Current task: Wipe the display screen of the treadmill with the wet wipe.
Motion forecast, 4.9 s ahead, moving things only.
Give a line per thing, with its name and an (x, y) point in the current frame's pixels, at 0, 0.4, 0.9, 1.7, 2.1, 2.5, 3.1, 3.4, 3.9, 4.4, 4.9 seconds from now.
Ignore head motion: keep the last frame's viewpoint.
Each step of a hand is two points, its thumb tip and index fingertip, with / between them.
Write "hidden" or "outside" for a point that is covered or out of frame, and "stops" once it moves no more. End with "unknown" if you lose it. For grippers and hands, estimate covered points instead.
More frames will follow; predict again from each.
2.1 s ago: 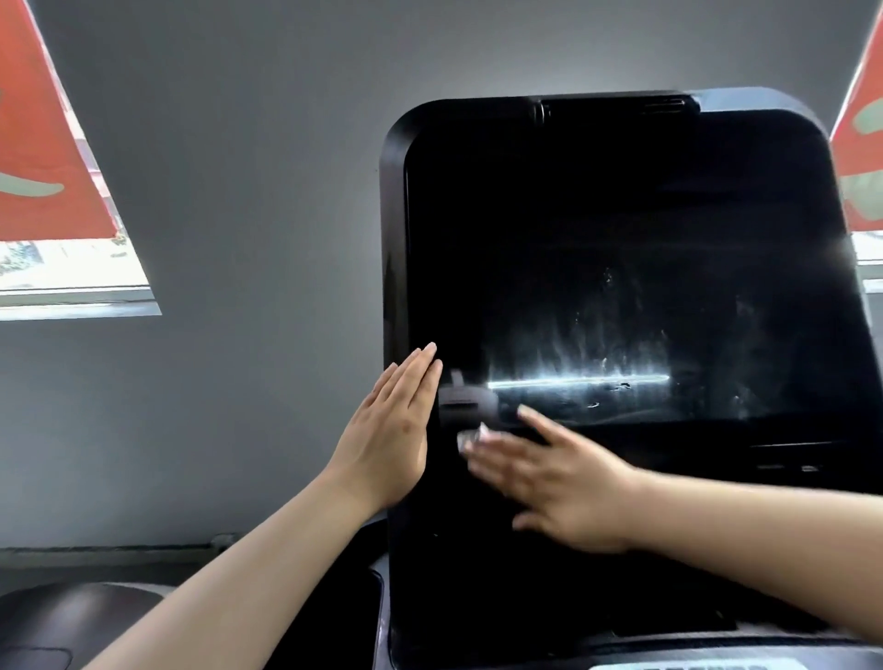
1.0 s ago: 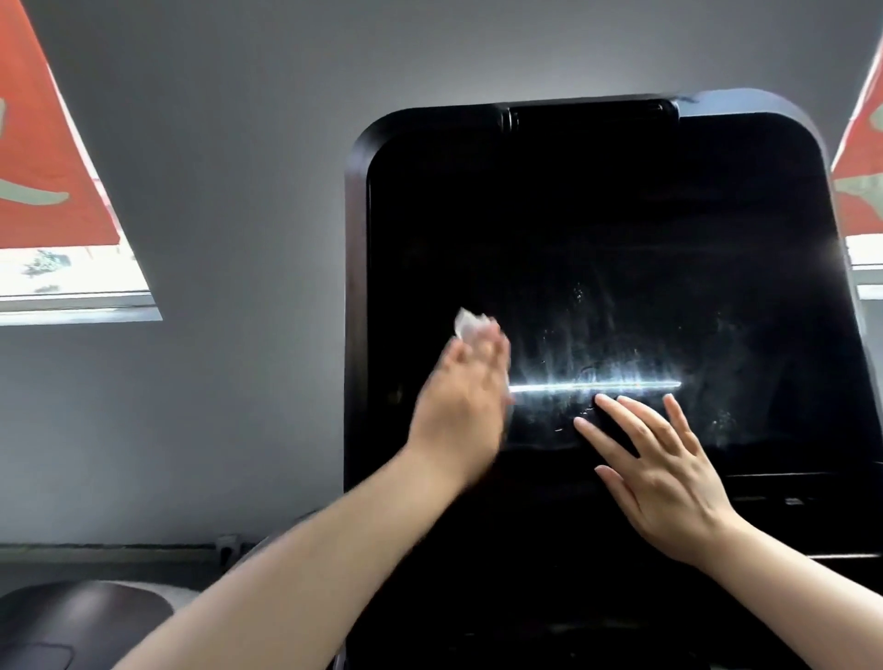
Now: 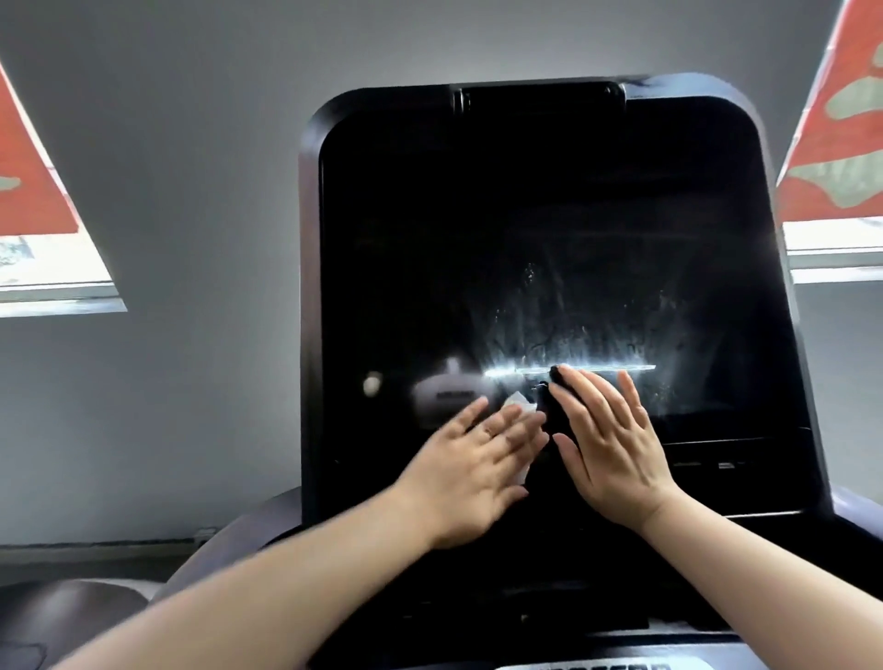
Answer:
white wet wipe: (519, 407) (515, 345) (517, 360) (512, 302) (481, 296) (455, 285) (531, 384) (539, 339) (513, 406) (485, 417) (512, 266)
left hand: (512, 488)/(519, 441) (521, 399)/(528, 354) (503, 351)/(501, 364) (524, 366)/(508, 326) (487, 355)/(467, 320) (469, 344)/(449, 308) (528, 441)/(532, 402) (539, 395)/(535, 364) (511, 472)/(511, 431) (470, 480)/(471, 433) (534, 323)/(510, 283)
right hand: (556, 426)/(555, 376) (558, 422)/(561, 372) (561, 419)/(563, 371) (577, 415)/(577, 369) (572, 416)/(574, 368) (567, 419)/(569, 371) (565, 418)/(572, 368) (565, 418)/(571, 368) (561, 420)/(567, 370) (560, 422)/(564, 375) (601, 350)/(608, 304)

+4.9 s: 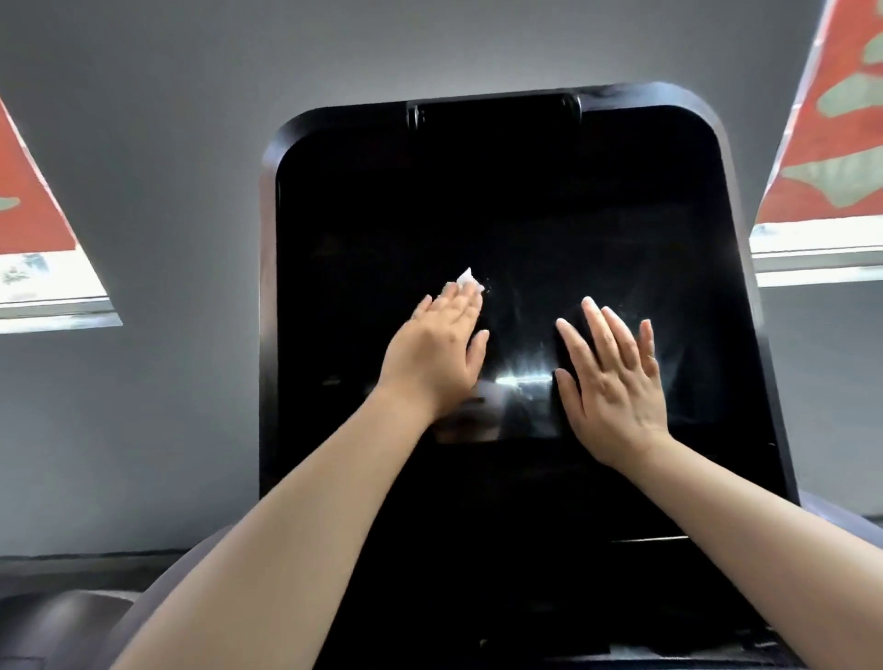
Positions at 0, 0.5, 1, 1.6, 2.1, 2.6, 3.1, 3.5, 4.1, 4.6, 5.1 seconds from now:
white wet wipe: (468, 282) (488, 247) (504, 279) (539, 417) (554, 409) (524, 342) (553, 389) (537, 342) (550, 309) (509, 207) (471, 196)
left hand: (488, 340)/(470, 299) (509, 306)/(487, 269) (521, 346)/(502, 300) (531, 491)/(535, 438) (539, 473)/(539, 425) (532, 403)/(518, 363) (570, 467)/(550, 411) (559, 415)/(534, 365) (543, 369)/(539, 330) (520, 255)/(512, 217) (512, 241)/(477, 211)
right hand: (561, 365)/(568, 318) (562, 366)/(568, 316) (560, 367)/(567, 317) (570, 371)/(575, 324) (662, 450)/(668, 394) (663, 450)/(669, 394) (662, 449)/(668, 394) (626, 371)/(639, 320) stops

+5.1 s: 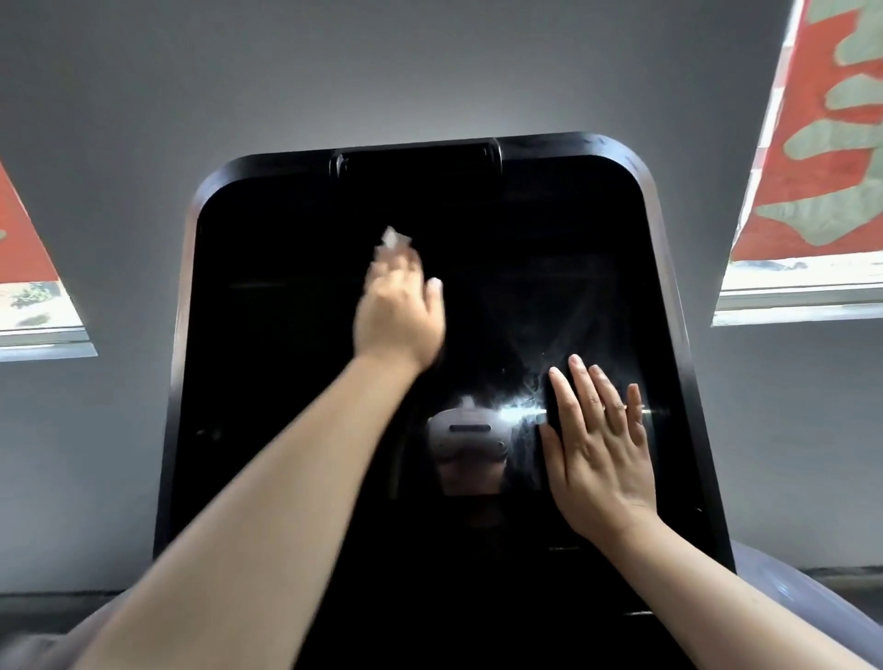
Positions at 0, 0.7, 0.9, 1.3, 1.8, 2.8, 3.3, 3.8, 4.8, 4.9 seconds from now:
white wet wipe: (392, 242) (473, 230) (541, 236) (557, 232) (591, 330) (556, 284) (643, 275) (579, 267) (461, 453) (481, 452)
left hand: (432, 287)/(403, 255) (472, 268)/(472, 222) (559, 284)/(545, 231) (577, 282)/(569, 229) (545, 361)/(540, 340) (499, 419)/(462, 317) (500, 420)/(465, 316) (484, 456)/(447, 366) (464, 543)/(400, 421) (463, 587)/(401, 456)
right hand: (547, 418)/(561, 367) (547, 420)/(559, 368) (551, 413)/(564, 368) (553, 417)/(574, 368) (569, 370)/(569, 332) (537, 342)/(537, 293) (591, 321)/(627, 270) (528, 311)/(551, 261) (468, 560)/(447, 494) (515, 543)/(483, 484)

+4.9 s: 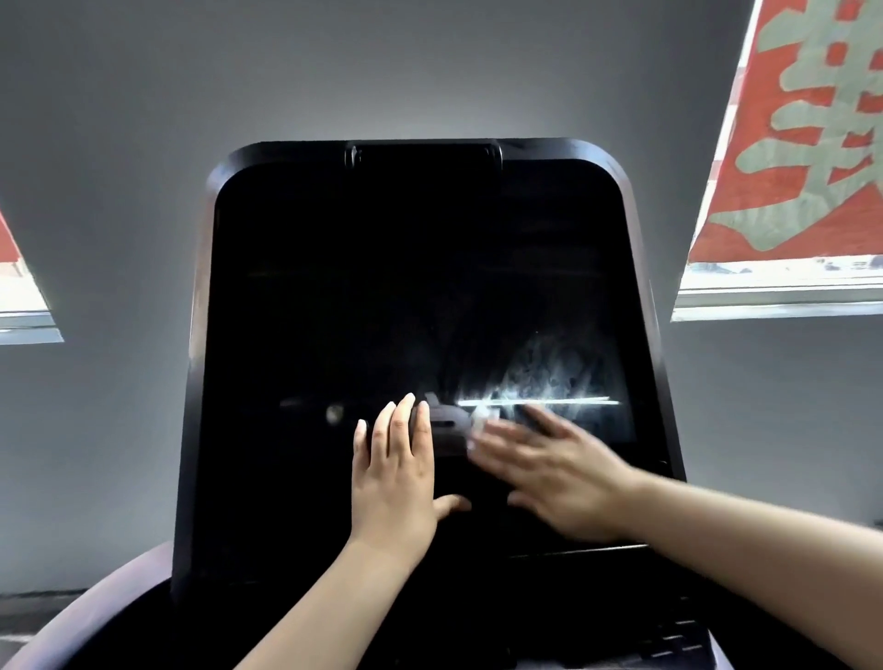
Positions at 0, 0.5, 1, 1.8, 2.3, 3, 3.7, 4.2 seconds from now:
white wet wipe: (481, 419) (499, 409) (529, 377) (544, 344) (544, 300) (418, 371) (564, 350) (529, 386)
left hand: (466, 534)/(409, 423) (472, 498)/(415, 394) (471, 519)/(409, 415) (481, 560)/(467, 473) (484, 565)/(457, 466) (435, 552)/(378, 447) (471, 571)/(444, 479) (461, 537)/(438, 469)
right hand: (513, 494)/(482, 447) (527, 481)/(498, 435) (548, 441)/(526, 399) (534, 402)/(534, 354) (518, 343)/(526, 297) (413, 450)/(409, 401) (544, 404)/(552, 347) (494, 452)/(509, 393)

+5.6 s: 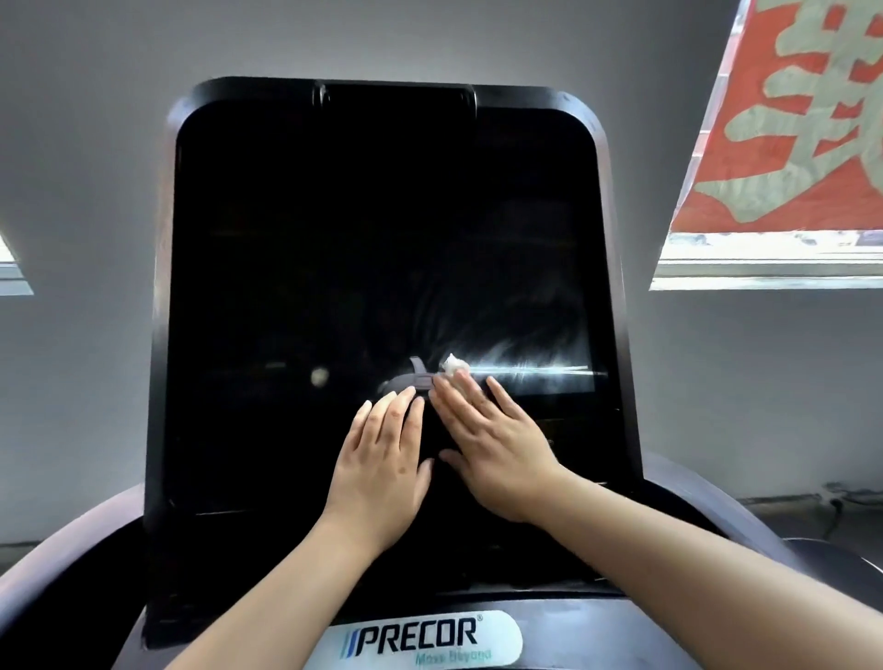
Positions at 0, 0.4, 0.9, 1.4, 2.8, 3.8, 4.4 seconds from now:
white wet wipe: (454, 366) (463, 352) (548, 378) (596, 376) (659, 422) (613, 461) (512, 406)
left hand: (427, 454)/(408, 399) (443, 452)/(430, 396) (491, 456)/(485, 406) (491, 455)/(487, 405) (509, 504)/(506, 447) (530, 507)/(519, 456) (525, 519)/(509, 467)
right hand: (443, 449)/(441, 395) (459, 429)/(455, 379) (544, 464)/(542, 409) (574, 430)/(594, 400) (625, 473)/(638, 434) (625, 476)/(612, 442) (520, 411)/(518, 418)

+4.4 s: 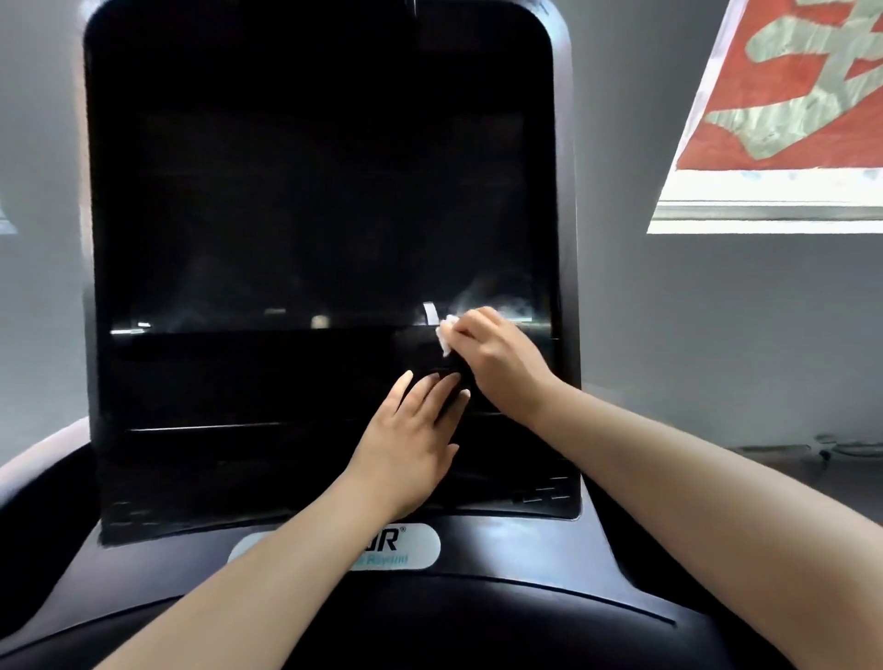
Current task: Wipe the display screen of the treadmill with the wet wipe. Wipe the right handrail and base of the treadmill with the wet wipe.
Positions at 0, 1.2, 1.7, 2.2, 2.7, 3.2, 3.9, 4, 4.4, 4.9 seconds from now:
white wet wipe: (447, 334) (524, 478) (772, 568) (576, 392) (583, 401) (573, 406) (630, 409) (644, 412) (620, 407) (609, 394)
left hand: (454, 443)/(447, 396) (460, 501)/(473, 466) (597, 537)/(629, 483) (554, 491)/(578, 421) (546, 489)/(574, 418) (545, 490)/(576, 419) (549, 491)/(572, 419) (550, 491)/(575, 419) (549, 492)/(572, 417) (564, 504)/(575, 424)
right hand: (453, 339)/(454, 347) (544, 473)/(529, 476) (812, 599)/(769, 570) (598, 402)/(579, 397) (610, 412)/(577, 386) (591, 427)/(566, 403) (640, 423)/(620, 395) (655, 430)/(634, 402) (626, 423)/(609, 399) (616, 411)/(599, 389)

